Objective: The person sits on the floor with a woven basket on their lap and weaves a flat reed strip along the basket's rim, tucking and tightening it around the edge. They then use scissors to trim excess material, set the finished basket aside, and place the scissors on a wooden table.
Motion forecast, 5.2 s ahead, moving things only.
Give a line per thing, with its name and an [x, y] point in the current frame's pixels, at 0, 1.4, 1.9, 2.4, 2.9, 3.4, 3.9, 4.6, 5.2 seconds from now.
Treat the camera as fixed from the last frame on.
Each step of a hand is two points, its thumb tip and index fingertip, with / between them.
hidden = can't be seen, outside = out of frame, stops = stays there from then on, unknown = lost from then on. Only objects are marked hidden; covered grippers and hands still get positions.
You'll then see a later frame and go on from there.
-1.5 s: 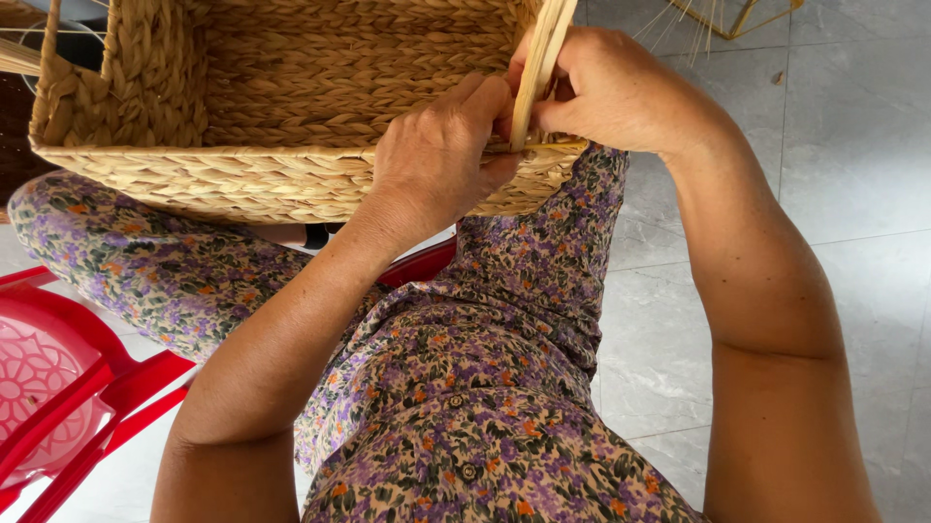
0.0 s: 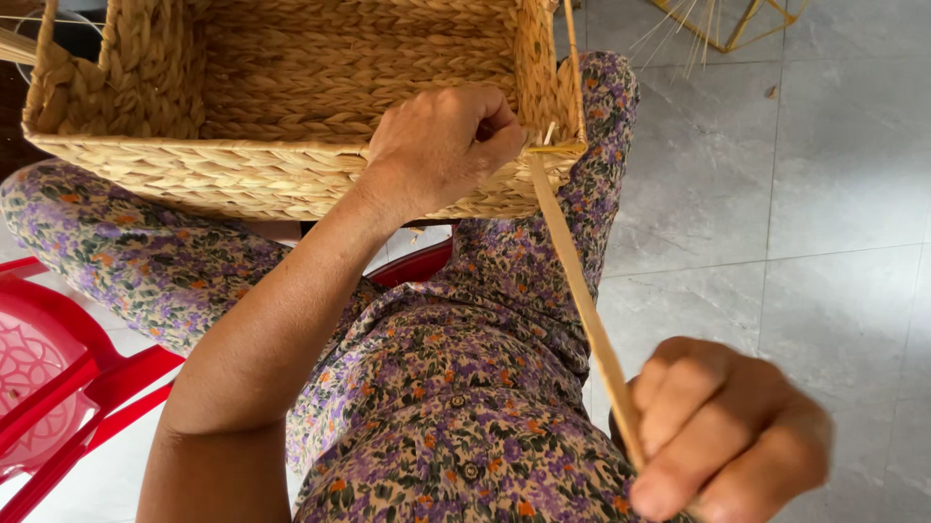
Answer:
flat reed strip: [594, 327] hidden [630, 40] [600, 52] [589, 57] [624, 56] [634, 54] [646, 57] [585, 60]
left hand: [512, 136]/[495, 138] [550, 137]/[536, 143] [552, 136]/[538, 135] [547, 171]/[538, 141] [551, 164]/[537, 140] [547, 171]/[544, 131] [550, 169]/[547, 136] [549, 171]/[534, 142] [531, 139]/[527, 132]

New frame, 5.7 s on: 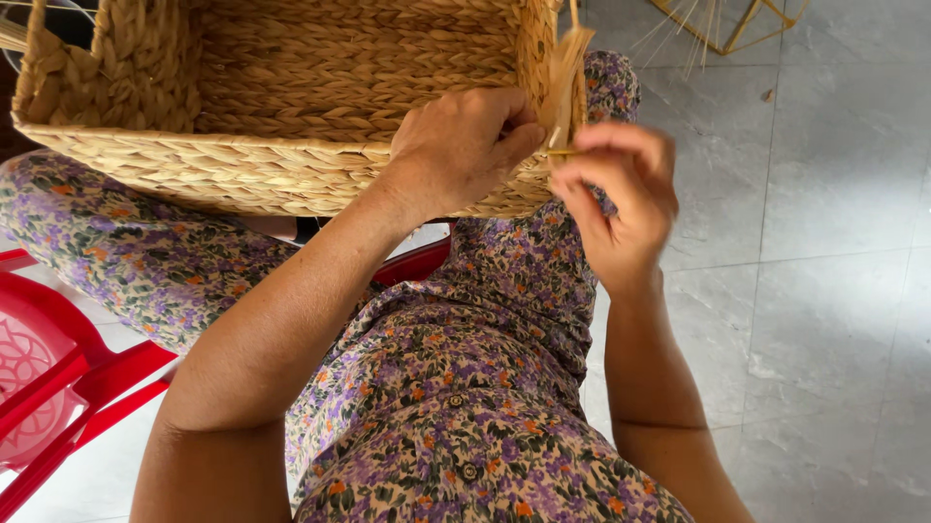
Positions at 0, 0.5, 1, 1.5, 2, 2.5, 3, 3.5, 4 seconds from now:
flat reed strip: [563, 87] [551, 250] [619, 327] [568, 51] [586, 54] [610, 59] [572, 83] [560, 100] [580, 290]
left hand: [537, 135]/[518, 136] [535, 131]/[512, 138] [526, 158]/[538, 140] [549, 160]/[530, 146] [550, 166]/[545, 150] [541, 170]/[532, 138] [544, 159]/[529, 139] [548, 145]/[524, 141] [553, 140]/[528, 139]
right hand: [559, 180]/[567, 176] [566, 203]/[541, 193] [576, 246]/[571, 235] outside unknown

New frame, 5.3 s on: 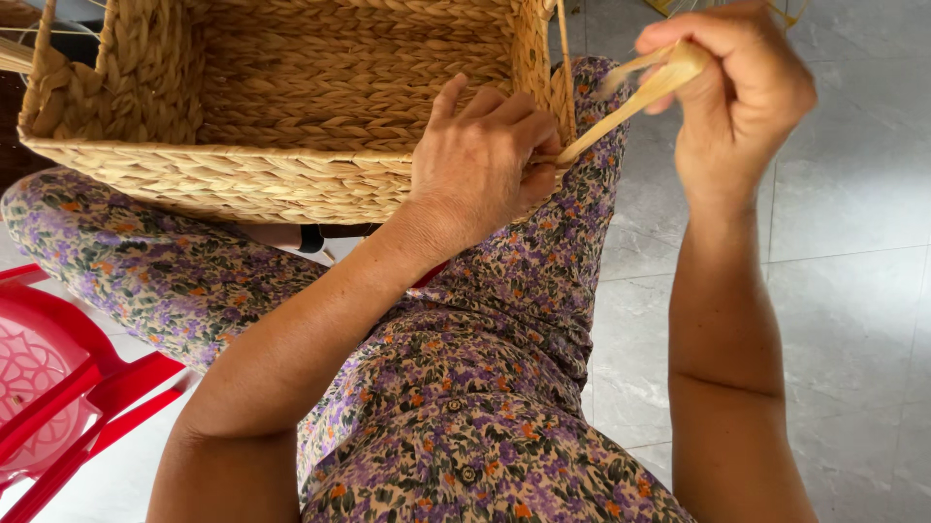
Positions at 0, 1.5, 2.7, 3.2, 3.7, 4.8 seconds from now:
rectangular woven basket: [297, 105] [297, 105] [298, 105] [299, 101] [294, 102] [334, 151]
flat reed strip: [672, 73] [580, 84] [728, 223] [618, 53] [587, 42] [410, 153]
left hand: [544, 167]/[538, 153] [561, 146]/[533, 153] [548, 165]/[553, 149] [559, 171]/[543, 152] [576, 176]/[543, 149] [427, 306]/[388, 293]
right hand: [694, 27]/[666, 34] [596, 147]/[609, 141] [701, 216]/[668, 212] outside outside/[579, 10] [385, 177]/[379, 159]

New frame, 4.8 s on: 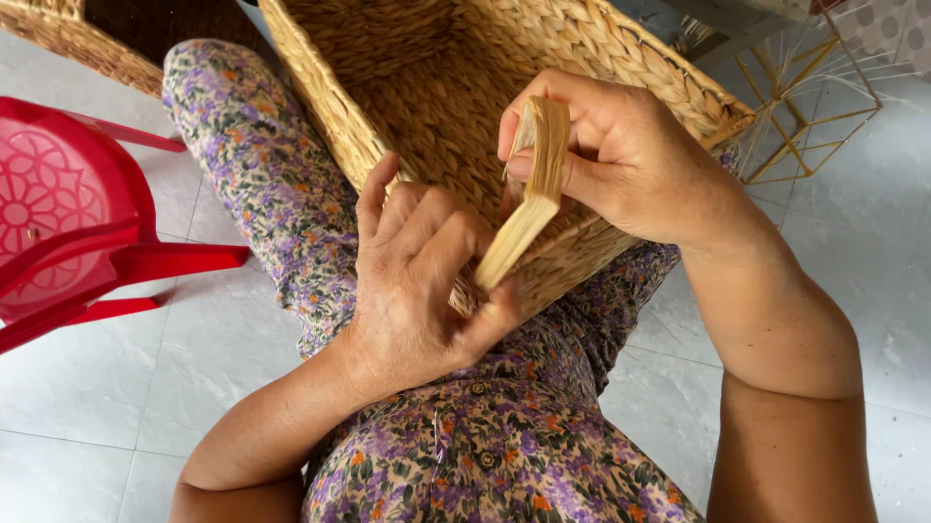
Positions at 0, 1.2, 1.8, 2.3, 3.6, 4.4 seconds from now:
rectangular woven basket: [487, 131] [509, 146] [509, 141] [503, 143] [511, 141] [438, 127]
flat reed strip: [544, 153] [521, 199] [539, 203] [529, 200] [582, 383] [693, 208]
left hand: [505, 280]/[482, 256] [467, 273]/[476, 248] [474, 245]/[463, 243] [465, 241]/[454, 241] [458, 251]/[481, 239] [611, 180]/[604, 150]
right hand: [518, 164]/[515, 150] [522, 240]/[506, 207] [491, 274]/[517, 258] [473, 274]/[483, 261] [550, 404]/[512, 356] [735, 224]/[683, 223]

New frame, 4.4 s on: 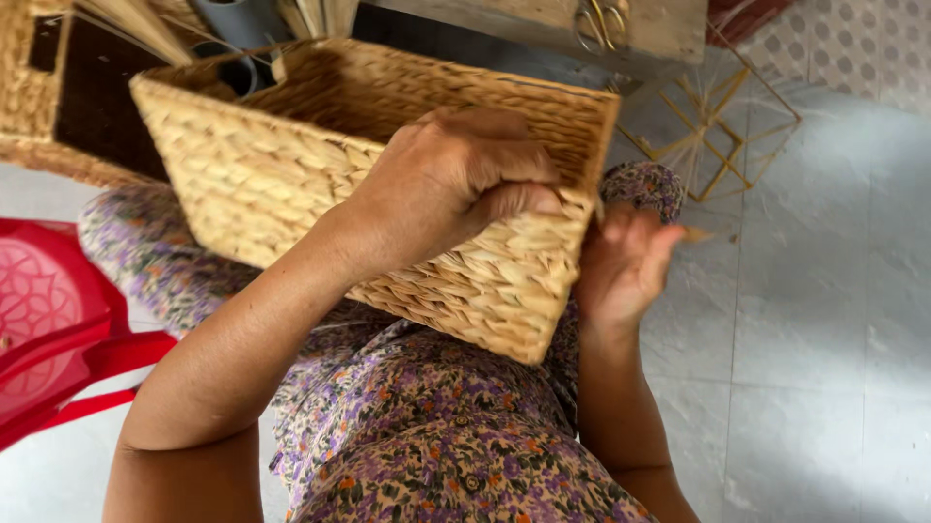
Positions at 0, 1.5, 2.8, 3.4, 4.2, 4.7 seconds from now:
flat reed strip: [640, 225] [617, 247] [601, 151] [598, 191] [587, 205] [567, 227]
left hand: [548, 208]/[539, 183] [584, 208]/[595, 215] [491, 168]/[544, 144] [522, 241]/[568, 205] [517, 250]/[566, 219] [547, 239]/[566, 224]
right hand: [680, 235]/[634, 241] [631, 252]/[643, 262] [611, 119]/[597, 104] [616, 190]/[600, 184] [596, 201]/[576, 200] [588, 213]/[574, 205]

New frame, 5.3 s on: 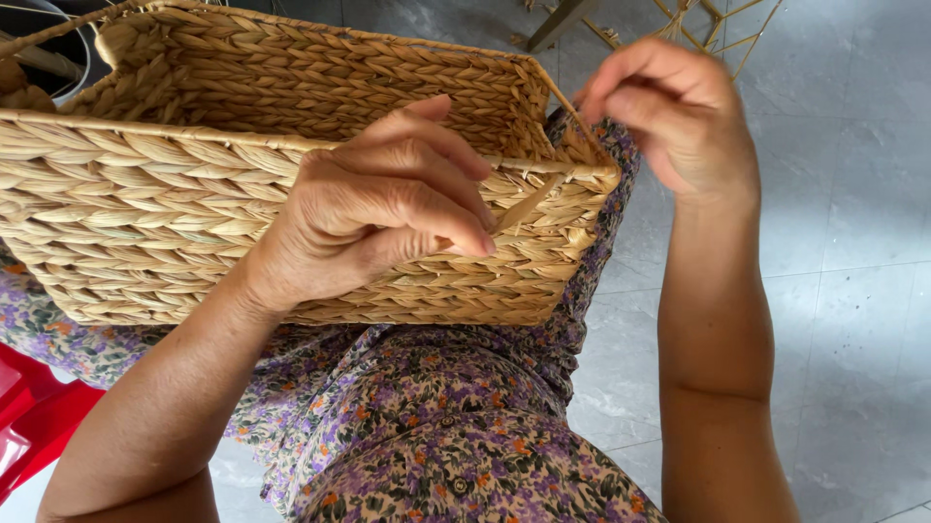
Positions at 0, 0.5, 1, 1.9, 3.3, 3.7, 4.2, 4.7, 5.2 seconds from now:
flat reed strip: [521, 211] [519, 195] [575, 175] [548, 183] [562, 173] [549, 168] [472, 105] [539, 103] [498, 132]
left hand: [461, 257]/[479, 250] [489, 199]/[500, 162] [535, 201]/[540, 169] [530, 210]/[556, 134] [512, 140]/[528, 140] [508, 131]/[513, 135] [433, 75]/[433, 71] [432, 187]/[488, 151] [447, 206]/[493, 169]
right hand: [605, 103]/[598, 94] [598, 136]/[587, 109] [586, 174]/[591, 151] [573, 197]/[581, 179] [555, 176]/[585, 178] [564, 174]/[585, 164] [515, 105]/[504, 86] [517, 64]/[505, 53] [517, 137]/[498, 128]

